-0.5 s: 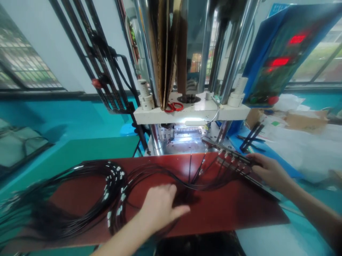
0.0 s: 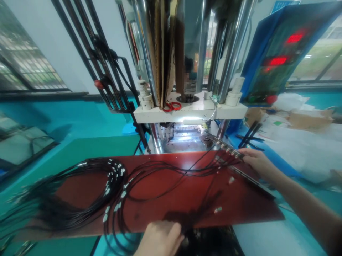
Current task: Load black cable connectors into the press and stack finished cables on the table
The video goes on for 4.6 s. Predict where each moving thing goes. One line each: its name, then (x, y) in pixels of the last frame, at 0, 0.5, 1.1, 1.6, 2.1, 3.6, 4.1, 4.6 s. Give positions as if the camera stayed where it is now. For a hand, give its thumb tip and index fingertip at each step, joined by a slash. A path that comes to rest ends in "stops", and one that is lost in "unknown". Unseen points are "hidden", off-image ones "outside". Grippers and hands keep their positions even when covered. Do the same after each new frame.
bundle of black cables with metal connectors: (126, 192) (132, 183) (137, 169) (143, 158) (143, 159) (142, 160) (142, 160) (138, 161)
metal connector holder bar: (224, 146) (218, 145) (193, 131) hidden hidden hidden hidden hidden
left hand: (178, 231)/(176, 235) (187, 192)/(182, 172) (180, 161)/(181, 162) (178, 141)/(179, 144) (187, 144)/(182, 142) unknown
right hand: (244, 160)/(235, 156) (235, 154)/(229, 151) (205, 134)/(203, 134) unknown

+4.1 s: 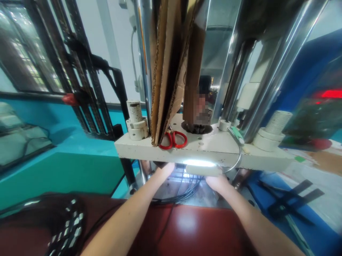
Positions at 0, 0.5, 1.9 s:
bundle of black cables with metal connectors: (118, 210) (110, 214) (113, 209)
right hand: (209, 172)/(206, 171) (206, 172)/(198, 169) unknown

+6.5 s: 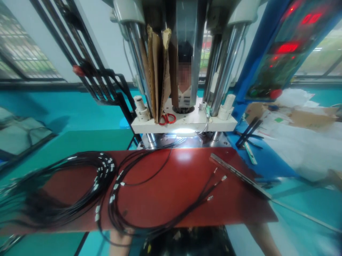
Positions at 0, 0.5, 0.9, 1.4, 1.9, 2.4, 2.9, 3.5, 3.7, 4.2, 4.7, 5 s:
bundle of black cables with metal connectors: (116, 186) (116, 189) (116, 191) (112, 198) (94, 215) (95, 208) (108, 193) (111, 191) (110, 193) (109, 194) (119, 204) (115, 202)
metal connector holder bar: (240, 176) (240, 176) (240, 176) (240, 176) (240, 176) (240, 176) (240, 176) (235, 172) (223, 178) (207, 177) (216, 175) (221, 180)
right hand: (243, 211)/(245, 201) (262, 209)/(258, 201) (287, 210)/(281, 197) (205, 190)/(197, 191) (198, 189)/(197, 186) (193, 194)/(188, 187) (188, 197)/(176, 184) (267, 196)/(257, 190) (238, 202)/(231, 197) (222, 210)/(222, 208) (223, 205)/(223, 203) (226, 196)/(220, 195)

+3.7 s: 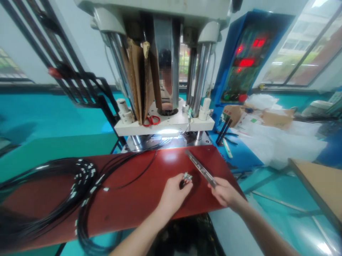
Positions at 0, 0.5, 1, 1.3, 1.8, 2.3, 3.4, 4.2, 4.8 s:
bundle of black cables with metal connectors: (91, 193) (90, 195) (99, 198) (94, 201) (94, 200) (92, 203) hidden (88, 207) (88, 207)
metal connector holder bar: (203, 171) (189, 171) (196, 168) (200, 171) (196, 171) (192, 169) (193, 170) (187, 172) (187, 172)
left hand: (191, 182)/(190, 184) (189, 179)/(191, 181) (212, 199)/(212, 196) (197, 192)/(193, 196) (199, 192)/(202, 201) (192, 183)/(194, 190) unknown
right hand: (215, 190)/(210, 187) (201, 198)/(201, 196) (202, 193)/(202, 192) (204, 185)/(200, 185) (203, 183)/(200, 193) (201, 184)/(197, 177) (200, 183)/(198, 176) (197, 186)/(193, 177) (197, 186)/(193, 177)

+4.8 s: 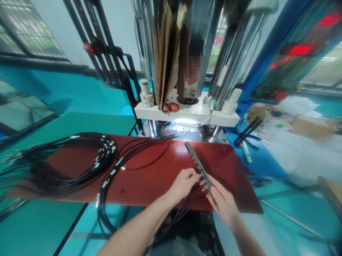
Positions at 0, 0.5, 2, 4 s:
bundle of black cables with metal connectors: (108, 179) (109, 176) (134, 151) (133, 149)
metal connector holder bar: (200, 168) hidden (208, 176) (208, 176)
left hand: (199, 174)/(196, 181) (200, 168)/(199, 172) (175, 139)/(174, 138) (174, 140)/(174, 137)

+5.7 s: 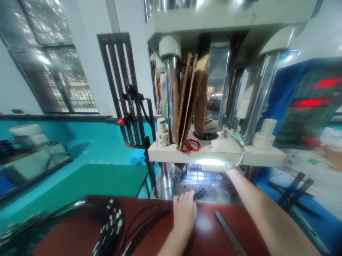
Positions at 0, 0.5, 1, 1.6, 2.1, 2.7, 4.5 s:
bundle of black cables with metal connectors: (144, 220) (159, 254) outside (150, 253) (147, 251) (145, 249) hidden
metal connector holder bar: hidden (204, 187) (254, 205) outside hidden hidden hidden
left hand: (192, 203)/(195, 195) (236, 234)/(246, 233) unknown

